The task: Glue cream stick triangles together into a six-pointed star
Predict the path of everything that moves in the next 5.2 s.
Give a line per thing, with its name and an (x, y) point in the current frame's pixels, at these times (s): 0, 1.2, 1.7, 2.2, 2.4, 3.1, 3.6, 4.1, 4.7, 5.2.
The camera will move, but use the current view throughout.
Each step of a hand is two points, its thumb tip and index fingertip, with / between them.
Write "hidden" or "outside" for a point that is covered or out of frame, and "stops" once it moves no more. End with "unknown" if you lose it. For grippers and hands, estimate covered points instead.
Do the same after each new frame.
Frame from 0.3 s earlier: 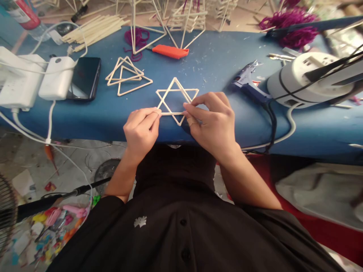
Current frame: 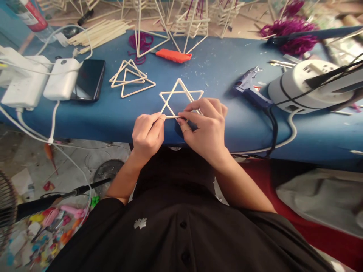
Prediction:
cream stick six-pointed star: (180, 103) (181, 104) (190, 99) (200, 118) (204, 122) (203, 125) (189, 102) (195, 106) (200, 110) (198, 111)
left hand: (162, 120)/(168, 117) (172, 113)/(176, 110) (175, 118)/(168, 110) (187, 131)/(184, 122) (189, 134)/(186, 126) (190, 135)/(184, 127) (182, 127)/(185, 121) (182, 137)/(205, 127) (189, 139)/(206, 135) (209, 148)/(193, 115)
right hand: (180, 116)/(176, 118) (212, 113)/(206, 108) (218, 121)/(222, 118) (218, 108)/(210, 101) (221, 112)/(213, 109) (217, 113)/(210, 112) (288, 107)/(272, 115) (229, 116)/(228, 108) (215, 122)/(217, 109) (212, 124)/(213, 112)

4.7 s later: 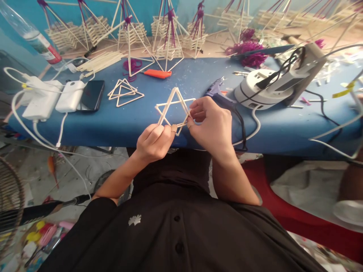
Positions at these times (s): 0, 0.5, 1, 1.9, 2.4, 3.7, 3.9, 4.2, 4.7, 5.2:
cream stick six-pointed star: (175, 111) (174, 112) (165, 117) (169, 121) (171, 126) (163, 106) (167, 108) (172, 103) (171, 101) (169, 108)
cream stick triangle: (121, 90) (121, 90) (121, 90) (121, 90) (121, 90) (125, 85) (133, 75) (148, 71) (153, 70) (154, 68)
left hand: (169, 133)/(181, 129) (184, 138)/(172, 115) (178, 129)/(178, 124) (180, 134)/(179, 130) (184, 141)/(182, 139) (119, 94)/(125, 91) (124, 89)/(131, 86) (136, 95)/(145, 88) stops
right hand: (190, 120)/(189, 110) (187, 122)/(187, 112) (182, 125)/(181, 113) (190, 115)/(190, 113) (188, 119)/(185, 119) (176, 110)/(168, 112) (182, 112)/(174, 115) (195, 102)/(179, 100) (180, 115)/(174, 111) (193, 97)/(181, 90)

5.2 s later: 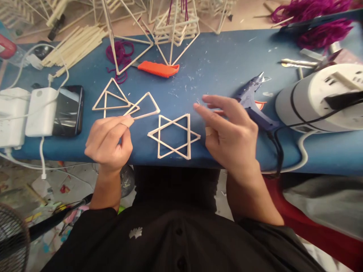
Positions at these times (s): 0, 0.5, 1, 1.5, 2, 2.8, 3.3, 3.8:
cream stick six-pointed star: (174, 136) (162, 141) (167, 145) stops
cream stick triangle: (143, 108) (149, 123) (178, 167) (170, 157) (166, 177) (170, 157) (171, 158) (168, 155)
left hand: (127, 125)/(137, 119) (131, 136)/(142, 134) (151, 164)/(164, 176) (152, 145)/(150, 143) (149, 160)/(155, 164) (144, 138)/(150, 135) (152, 148)/(156, 146) (151, 148)/(154, 151)
right hand: (211, 122)/(192, 111) (190, 144)/(181, 144) (194, 152)/(192, 133) (195, 137)/(193, 135) (199, 146)/(194, 144) (180, 163)/(179, 159) (190, 151)/(184, 147) (191, 148)/(188, 143)

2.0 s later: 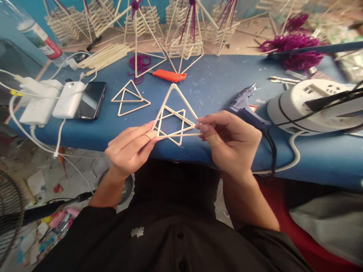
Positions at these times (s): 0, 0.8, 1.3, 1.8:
left hand: (157, 137)/(162, 135) (154, 121)/(159, 120) (159, 133)/(162, 131) (158, 133)/(161, 135)
right hand: (200, 124)/(196, 123) (183, 142)/(183, 135) (192, 138)/(187, 133) (193, 136)/(191, 130)

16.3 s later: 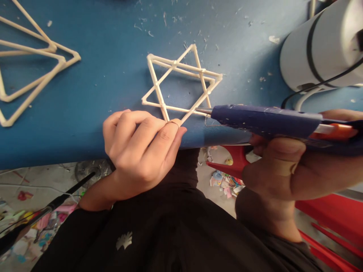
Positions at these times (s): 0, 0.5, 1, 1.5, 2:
cream stick six-pointed star: (180, 87) (180, 87) (180, 89) (158, 90) (140, 94)
dark blue hot glue gun: (278, 125) (278, 122) (264, 91) (255, 70) (248, 54)
left hand: (175, 130)/(179, 128) (174, 133)/(179, 129) (172, 132)/(179, 128) (133, 121)/(139, 123) (55, 103)/(66, 103)
right hand: (264, 149)/(295, 116) (262, 144)/(321, 96) unknown

